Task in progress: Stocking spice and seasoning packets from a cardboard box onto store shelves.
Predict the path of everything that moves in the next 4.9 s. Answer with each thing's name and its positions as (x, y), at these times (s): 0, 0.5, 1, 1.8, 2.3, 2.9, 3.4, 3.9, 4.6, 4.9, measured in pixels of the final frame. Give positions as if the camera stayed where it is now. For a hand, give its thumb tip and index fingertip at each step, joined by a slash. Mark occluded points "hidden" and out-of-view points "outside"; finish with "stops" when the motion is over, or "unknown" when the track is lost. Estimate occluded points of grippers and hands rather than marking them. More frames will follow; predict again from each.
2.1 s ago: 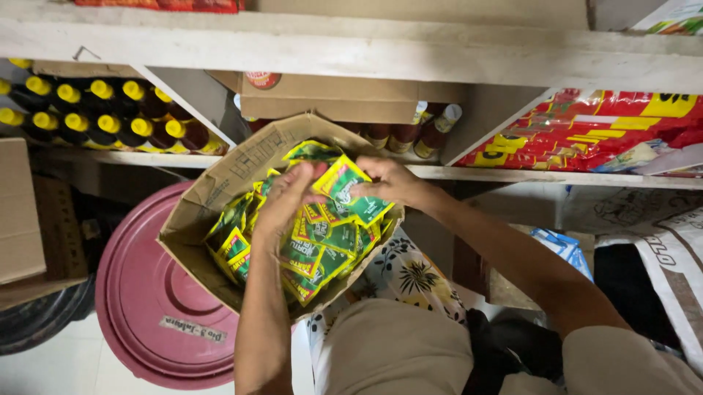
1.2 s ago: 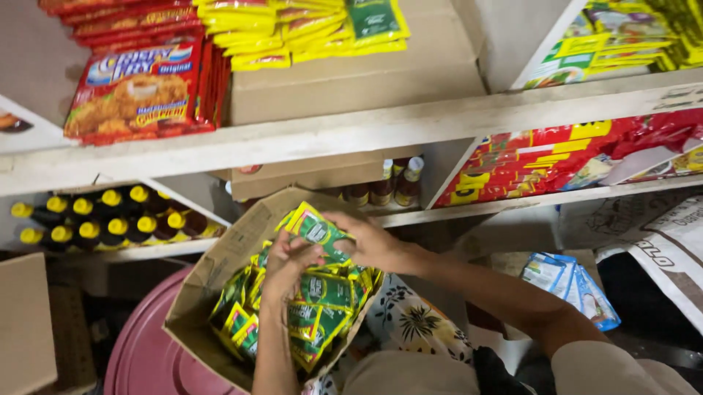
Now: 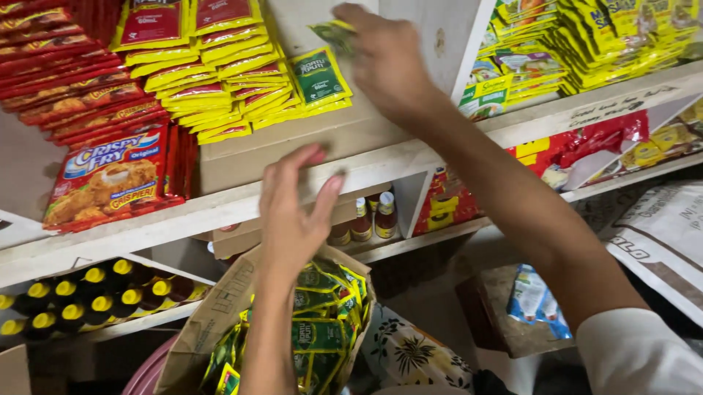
green and yellow Datu Puti sachet: (335, 36) (362, 82) (360, 69) (364, 64) (362, 62) hidden hidden hidden hidden hidden
green and yellow Datu Puti sachet: hidden hidden hidden hidden hidden (304, 273) (305, 263) (300, 263) (297, 238) (297, 238)
left hand: (337, 179)/(311, 148) (346, 177)/(323, 144) (348, 178)/(327, 146) (352, 178)/(331, 147) (349, 178)/(328, 147) (272, 270)/(271, 264) (298, 274)/(299, 262) (282, 268)/(279, 262) (294, 268)/(289, 258) (295, 268)/(290, 258)
right hand: (352, 42)/(339, 17) (376, 99)/(368, 95) (382, 92)/(370, 90) (359, 107)/(340, 88) (363, 98)/(344, 90) (322, 184)/(326, 178) (325, 279)/(314, 269) (316, 264)/(307, 230) (311, 241)/(305, 234) (313, 236)/(306, 232)

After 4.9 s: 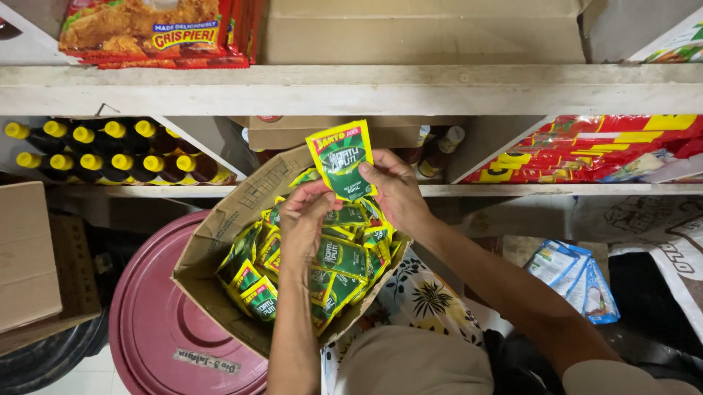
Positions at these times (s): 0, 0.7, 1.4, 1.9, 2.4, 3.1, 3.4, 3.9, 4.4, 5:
green and yellow Datu Puti sachet: (345, 162) (339, 169) (325, 187) (324, 207) (346, 203) (354, 209) (352, 206) (338, 213) outside outside
left hand: (332, 195)/(330, 182) (335, 197)/(330, 186) (321, 205)/(314, 187) (289, 191)/(309, 184) (318, 209)/(322, 194) (320, 205)/(321, 199) (313, 205)/(315, 202) (285, 205)/(299, 199) (363, 202)/(365, 182) (450, 126)/(440, 67)
right hand: (364, 166)/(357, 158) (361, 176)/(354, 161) (348, 230)/(330, 193) (352, 240)/(329, 213) (366, 216)/(350, 198) (373, 207)/(361, 201) (377, 190)/(357, 198) (359, 216)/(341, 206) (529, 36)/(522, 5) outside

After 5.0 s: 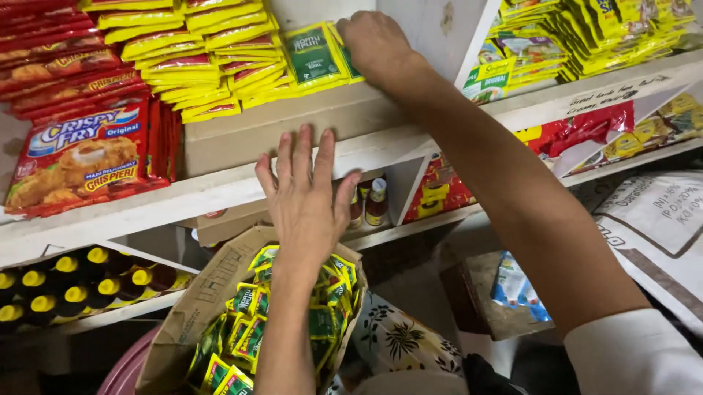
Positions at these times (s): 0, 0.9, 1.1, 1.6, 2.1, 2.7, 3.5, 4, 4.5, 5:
green and yellow Datu Puti sachet: (321, 323) (321, 323) (321, 323) (321, 323) (321, 323) (301, 307) (294, 281) (287, 257) (287, 245) (292, 189)
left hand: (355, 175)/(327, 133) (351, 182)/(324, 138) (350, 184)/(322, 139) (279, 242)/(277, 226) (255, 280)/(252, 269) (287, 295)/(278, 277) (282, 284)/(274, 261) (289, 283)/(285, 268) (297, 286)/(282, 260) (287, 245)/(270, 222)
right hand: (357, 45)/(348, 33) (368, 78)/(349, 66) (367, 71)/(351, 60) (314, 183)/(309, 172) (313, 320)/(297, 293) (323, 335)/(294, 282) (313, 287)/(301, 276) (305, 280)/(296, 257) (313, 258)/(300, 241) (324, 202)/(307, 167)

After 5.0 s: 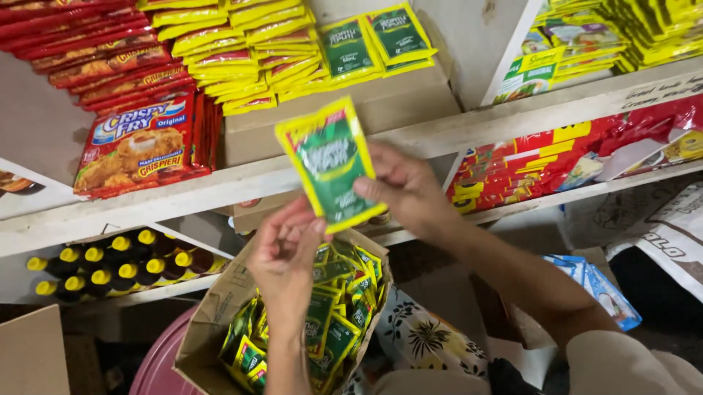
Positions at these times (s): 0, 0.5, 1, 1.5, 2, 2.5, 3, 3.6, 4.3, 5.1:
green and yellow Datu Puti sachet: (332, 165) (357, 11) (349, 35) (349, 38) (344, 38) hidden hidden hidden (358, 30) (358, 30)
green and yellow Datu Puti sachet: hidden hidden hidden hidden hidden hidden (316, 260) (316, 260) (288, 264) (278, 262)
left hand: (320, 222)/(305, 199) (353, 163)/(341, 130) (353, 166)/(344, 134) (352, 168)/(344, 137) (349, 169)/(340, 137) (345, 164)/(339, 134) (269, 254)/(271, 250) (270, 259)/(267, 257) (233, 255)/(250, 261) (270, 259)/(275, 243)
right hand: (359, 183)/(346, 148) (379, 17)/outside (361, 27)/(364, 0) (363, 76)/(343, 45) (355, 77)/(337, 45) (363, 89)/(361, 56) unknown

